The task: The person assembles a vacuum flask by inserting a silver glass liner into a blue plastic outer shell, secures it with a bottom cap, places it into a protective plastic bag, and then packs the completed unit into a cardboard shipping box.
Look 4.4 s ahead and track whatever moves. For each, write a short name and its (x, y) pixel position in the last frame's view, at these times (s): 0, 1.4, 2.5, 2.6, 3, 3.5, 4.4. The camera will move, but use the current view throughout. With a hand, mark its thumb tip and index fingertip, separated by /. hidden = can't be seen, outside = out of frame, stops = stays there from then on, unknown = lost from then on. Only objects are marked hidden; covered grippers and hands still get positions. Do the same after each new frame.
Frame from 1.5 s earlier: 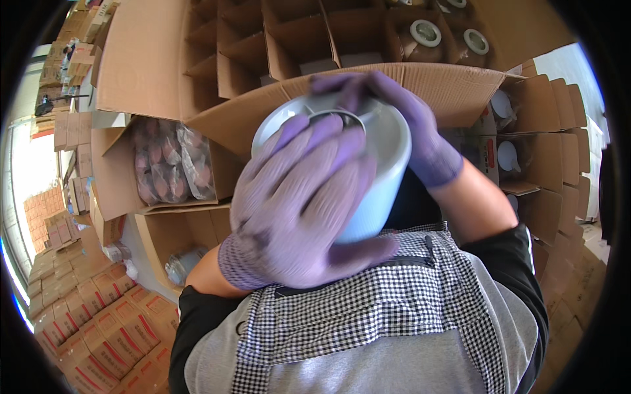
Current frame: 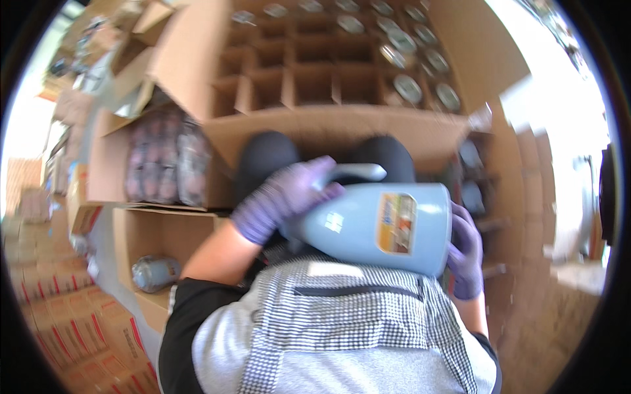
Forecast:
light blue vacuum flask: (370, 225) (360, 183) (316, 202) (314, 200) (320, 200) stops
clear plastic bag: (154, 273) (154, 273) (150, 292) (141, 288) outside (271, 23) (307, 135)
left hand: (345, 193)/(333, 164) (339, 253)/(337, 230) (159, 289)/(161, 283) (154, 288)/(156, 279) unknown
right hand: (438, 241)/(439, 226) (422, 129)/(406, 118) (323, 161)/(331, 146) (322, 161)/(329, 145) (205, 154)/(203, 100) (302, 84)/(278, 48) (400, 222)/(386, 210)

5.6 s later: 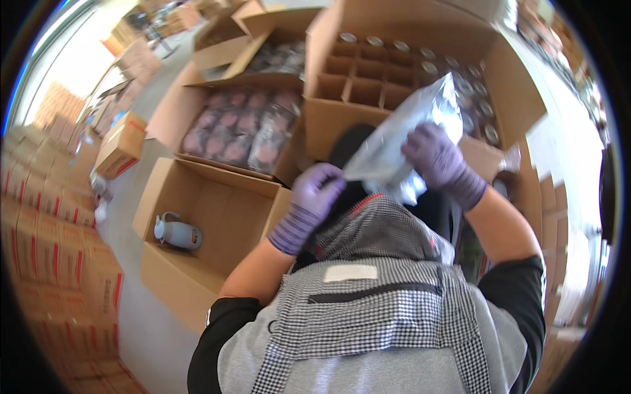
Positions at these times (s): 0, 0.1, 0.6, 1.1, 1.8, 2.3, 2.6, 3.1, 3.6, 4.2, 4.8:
light blue vacuum flask: (404, 158) (426, 149) (467, 195) (459, 211) (460, 207) (572, 304) (537, 347) (513, 345) (496, 354) hidden hidden
clear plastic bag: (406, 133) (424, 136) (479, 189) (494, 218) (451, 196) (566, 288) (536, 343) (513, 341) (497, 353) hidden hidden
left hand: (342, 185)/(343, 183) (354, 180)/(351, 167) (429, 229)/(432, 152) (414, 236)/(432, 173) (394, 184)/(399, 141) (511, 201)/(517, 138) (503, 222)/(508, 171) (482, 205)/(481, 160) (470, 216)/(473, 178) (236, 185)/(223, 180) (167, 226)/(153, 228)
right hand: (413, 166)/(408, 152) (448, 160)/(447, 145) (487, 176)/(505, 148) (506, 191)/(503, 189) (467, 188)/(479, 157) (574, 307)/(583, 297) (554, 346)/(558, 342) (531, 345)/(533, 340) (501, 362)/(505, 358) (314, 204)/(301, 186) (268, 172)/(257, 158)

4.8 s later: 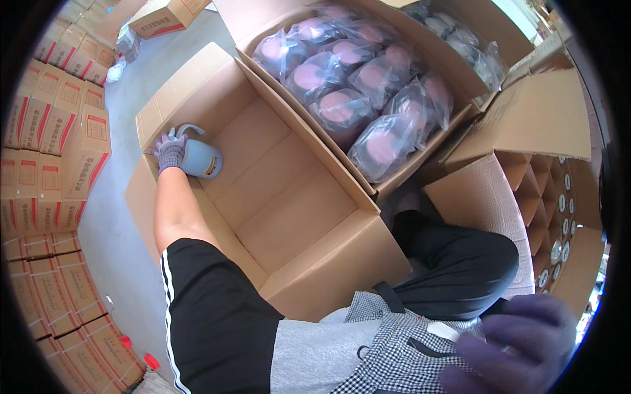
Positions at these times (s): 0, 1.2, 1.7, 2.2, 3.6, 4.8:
light blue flask shell with handle: (197, 158) (513, 322) (527, 317) (531, 322) (525, 317) (525, 317)
grey round bottom cap: hidden (553, 290) (547, 312) (557, 306) (573, 249) (552, 229)
silver glass liner: (559, 258) (559, 258) (559, 258) (559, 258) (559, 258) (574, 264)
left hand: (183, 138)/(163, 130) (482, 338)/(470, 325) (525, 361)/(543, 354) (559, 303)/(561, 300) (568, 268)/(575, 245) (583, 257)/(589, 244)
right hand: (467, 357)/(480, 333) (559, 312)/(558, 309) (556, 306)/(550, 291) (539, 351)/(562, 312) (572, 271)/(579, 258) (541, 305)/(542, 292)

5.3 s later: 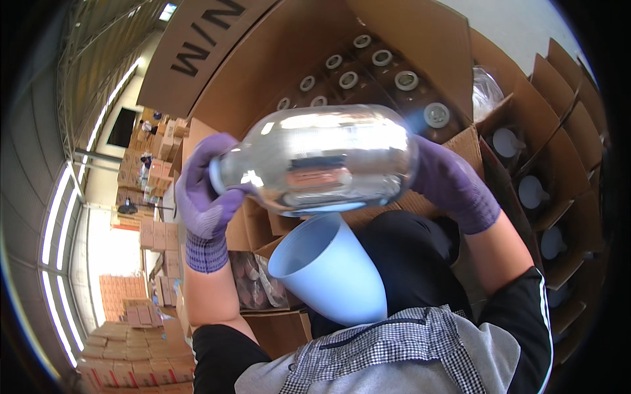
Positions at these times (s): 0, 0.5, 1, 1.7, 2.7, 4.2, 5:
light blue flask shell with handle: (330, 271) (330, 271) (330, 271) (330, 271) (332, 270) (418, 292) (402, 290)
silver glass liner: (320, 161) (386, 169) (379, 190) (384, 192) (445, 170) hidden hidden
left hand: (246, 194)/(228, 138) (321, 194)/(274, 113) (271, 184)/(276, 111) (321, 211)/(283, 120) (269, 266)/(274, 230) (333, 289)/(319, 251) (352, 312)/(346, 288)
right hand: (434, 154)/(384, 138) (422, 200)/(410, 162) (416, 229)/(421, 166) (417, 247)/(434, 169) (508, 202)/(462, 179) (475, 299)/(466, 273) (430, 313)/(426, 254)

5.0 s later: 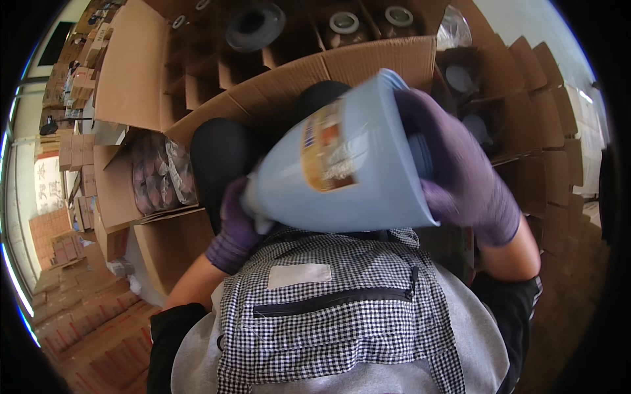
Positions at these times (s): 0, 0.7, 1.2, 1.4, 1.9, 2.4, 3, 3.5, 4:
light blue flask shell with handle: (335, 167) (213, 150) (243, 143) (243, 143) (243, 143) (243, 143) (243, 143) (243, 143) (230, 156)
grey round bottom cap: (254, 27) (254, 27) (260, 27) (217, 16) (216, 106) (240, 116) (210, 107) (192, 105) (196, 113)
silver glass liner: hidden (210, 147) (246, 146) (235, 135) hidden hidden hidden hidden hidden
left hand: (269, 199)/(263, 169) (190, 181)/(217, 144) (239, 163)/(254, 127) (222, 144)/(231, 90) (159, 188)/(200, 92) (237, 226)/(239, 107) (181, 118)/(180, 89) (162, 173)/(195, 102) (174, 183)/(201, 102)
right hand: (380, 187)/(376, 112) (208, 114)/(239, 98) (245, 35)/(235, 32) (208, 8)/outside (254, 14)/(250, 7) (245, 67)/(221, 76) (229, 94)/(203, 87) (217, 94)/(191, 87) (228, 63)/(220, 79)

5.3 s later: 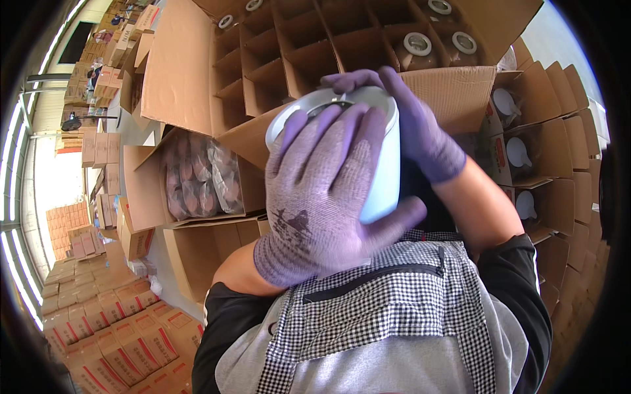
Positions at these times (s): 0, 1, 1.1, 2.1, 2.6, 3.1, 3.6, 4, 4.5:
light blue flask shell with handle: (360, 177) (350, 188) (344, 190) (357, 176) (364, 170) (354, 172) (354, 197) (358, 169) (357, 197)
grey round bottom cap: (333, 118) (331, 135) (327, 143) (336, 125) (336, 113) (342, 113) (344, 145) (330, 115) (350, 150)
left hand: (377, 203)/(339, 122) (342, 201)/(324, 145) (315, 209)/(306, 160) (388, 197)/(367, 131) (407, 189)/(382, 110) (338, 189)/(322, 127) (281, 235)/(306, 164) (403, 170)/(380, 99) (302, 237)/(327, 175)
right hand: (382, 112)/(358, 88) (389, 118)/(347, 116) (395, 158)/(356, 132) (366, 79)/(336, 107) (346, 62)/(326, 90) (362, 83)/(345, 82) (405, 162)/(376, 143) (323, 69)/(304, 91) (395, 153)/(388, 132)

